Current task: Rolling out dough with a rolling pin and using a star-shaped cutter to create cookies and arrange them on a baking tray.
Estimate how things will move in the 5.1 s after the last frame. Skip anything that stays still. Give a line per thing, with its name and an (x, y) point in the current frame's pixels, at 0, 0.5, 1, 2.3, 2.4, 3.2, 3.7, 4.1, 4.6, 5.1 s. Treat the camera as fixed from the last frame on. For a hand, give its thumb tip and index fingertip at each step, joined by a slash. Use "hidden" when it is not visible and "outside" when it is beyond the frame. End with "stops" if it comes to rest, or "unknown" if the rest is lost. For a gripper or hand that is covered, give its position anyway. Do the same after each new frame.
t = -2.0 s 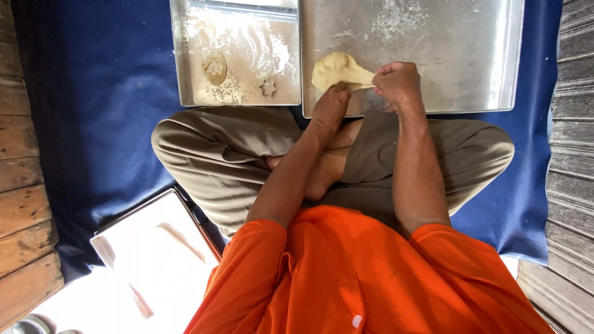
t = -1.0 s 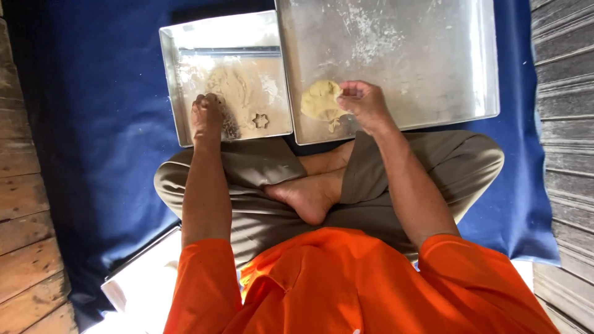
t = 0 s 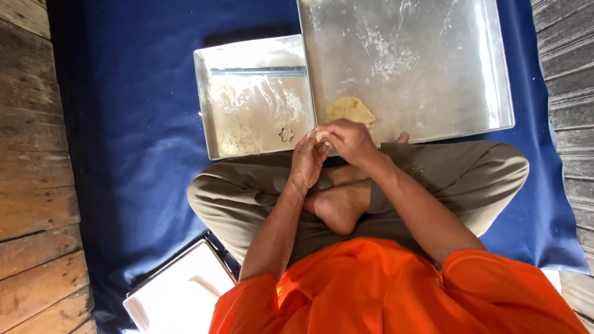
small piece of dough: (322, 136) (317, 126) (332, 126) (322, 130) (323, 131) (330, 133) (335, 136) (334, 136) (331, 132) (328, 138)
left hand: (312, 133)/(319, 130) (316, 130)/(313, 120) (329, 129)/(329, 122) (318, 128)/(321, 127) (318, 130)/(321, 130) (326, 134)/(325, 128) (329, 136)/(327, 127) (328, 135)/(326, 127) (327, 136)/(326, 129) (318, 134)/(323, 136)
right hand: (323, 134)/(318, 127) (322, 134)/(317, 123) (335, 117)/(330, 116) (323, 134)/(322, 122) (326, 133)/(327, 123) (336, 130)/(338, 126) (343, 130)/(344, 126) (340, 131)/(341, 124) (330, 136)/(332, 126) (332, 134)/(338, 128)

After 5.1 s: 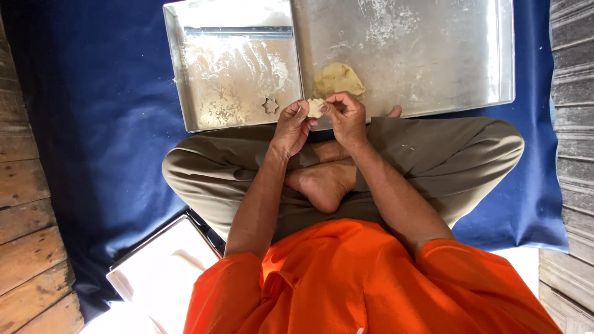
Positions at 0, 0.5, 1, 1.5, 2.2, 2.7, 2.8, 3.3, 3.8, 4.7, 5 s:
left hand: (305, 103)/(311, 106) (306, 105)/(313, 107) (305, 101)/(310, 103) (306, 104)/(312, 106) (318, 110)/(314, 100) (317, 104)/(317, 93) (312, 101)/(312, 94) (312, 106)/(318, 108) (314, 107)/(312, 98) (305, 101)/(312, 100) (306, 105)/(317, 106)
right hand: (320, 104)/(327, 97) (312, 112)/(326, 101) (323, 102)/(325, 96) (322, 105)/(319, 96) (326, 102)/(321, 94) (330, 97)/(321, 102) (320, 105)/(318, 100) (319, 108)/(324, 90) (324, 102)/(323, 91) (316, 108)/(318, 107) (312, 110)/(324, 100)

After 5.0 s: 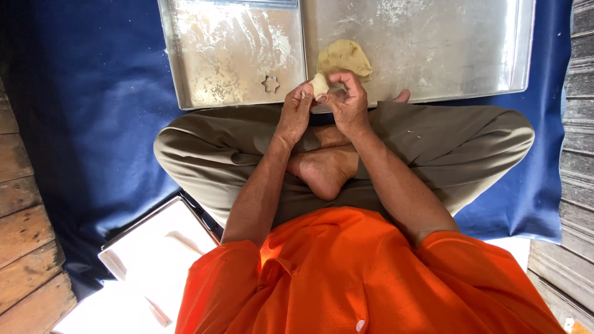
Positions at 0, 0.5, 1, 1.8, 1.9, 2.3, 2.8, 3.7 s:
left hand: (311, 86)/(322, 87) (313, 87)/(315, 76) (304, 83)/(313, 86) (310, 82)/(314, 80) (309, 84)/(315, 84) (317, 88)/(316, 79) (307, 85)/(310, 78) (309, 84)/(330, 59)
right hand: (317, 92)/(330, 81) (327, 84)/(331, 77) (318, 96)/(323, 86) (321, 89)/(324, 79) (326, 86)/(323, 85) (330, 84)/(324, 78) (324, 85)/(319, 77) (316, 122)/(315, 75)

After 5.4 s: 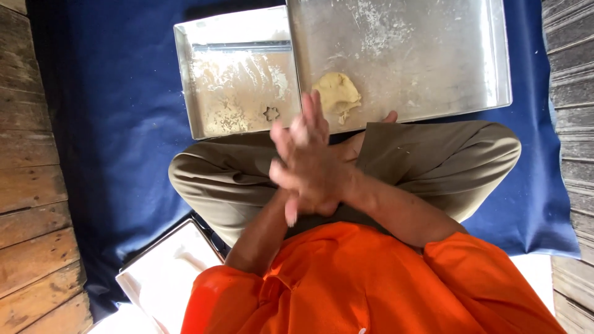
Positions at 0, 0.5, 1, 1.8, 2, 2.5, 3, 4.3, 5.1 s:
left hand: (297, 170)/(291, 132) (255, 177)/(268, 117) (233, 149)/(253, 98) (266, 150)/(287, 99) (265, 122)/(279, 91) (262, 125)/(262, 96) (233, 144)/(249, 96) (245, 122)/(260, 90) (273, 98)/(272, 79)
right hand: (292, 149)/(301, 92) (282, 153)/(290, 103) (287, 150)/(288, 99) (300, 143)/(299, 95) (279, 139)/(275, 93) (287, 110)/(286, 71) (273, 151)/(265, 100) (253, 175)/(234, 130) (282, 98)/(276, 89)

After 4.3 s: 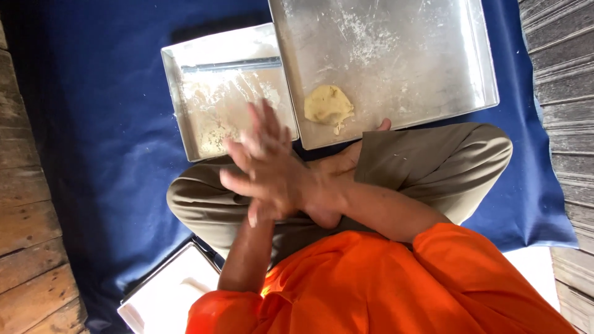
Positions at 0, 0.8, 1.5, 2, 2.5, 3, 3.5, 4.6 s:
dark gray rolling pin: (232, 66) (232, 66) (232, 66) (232, 66) (235, 68) (227, 77) (238, 78) (257, 74)
small floured metal tray: (229, 92) (229, 92) (250, 92) stops
left hand: (240, 141)/(255, 109) (268, 114)/(266, 95) (278, 128)/(278, 112) (272, 126)/(275, 117) (271, 114)/(271, 96) (286, 131)/(283, 125) (271, 104)/(273, 88) (273, 108)/(275, 93)
right hand: (252, 199)/(231, 155) (277, 115)/(270, 106) (313, 105)/(315, 83) (316, 108)/(318, 87) (277, 70)/(267, 55) (276, 76)/(264, 65) (283, 84)/(274, 69) (288, 84)/(283, 68)

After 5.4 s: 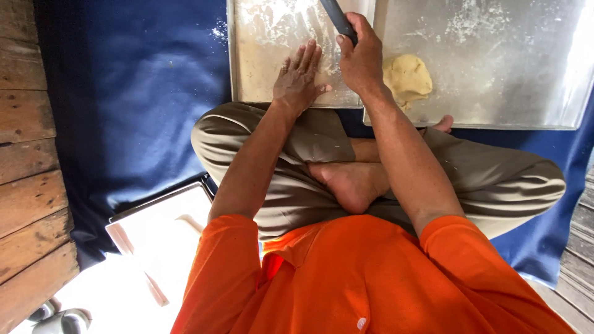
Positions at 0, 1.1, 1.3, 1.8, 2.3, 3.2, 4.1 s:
small piece of dough: (312, 48) (312, 48) (312, 48) (312, 48) (312, 71) (312, 52) (312, 52)
dark gray rolling pin: (336, 14) (309, 54) (309, 42) (310, 50) (309, 72) (306, 48) (304, 49)
left hand: (327, 86)/(317, 47) (296, 53)/(291, 31) (295, 28)/(286, 8) (299, 44)/(290, 24) (301, 85)/(299, 49) (312, 53)/(298, 21) (287, 76)/(295, 37)
right hand: (343, 39)/(345, 17) (328, 64)/(325, 31) (324, 35)/(323, 7) (326, 57)/(331, 29) (333, 93)/(333, 64) (326, 60)/(334, 33) (333, 70)/(332, 35)

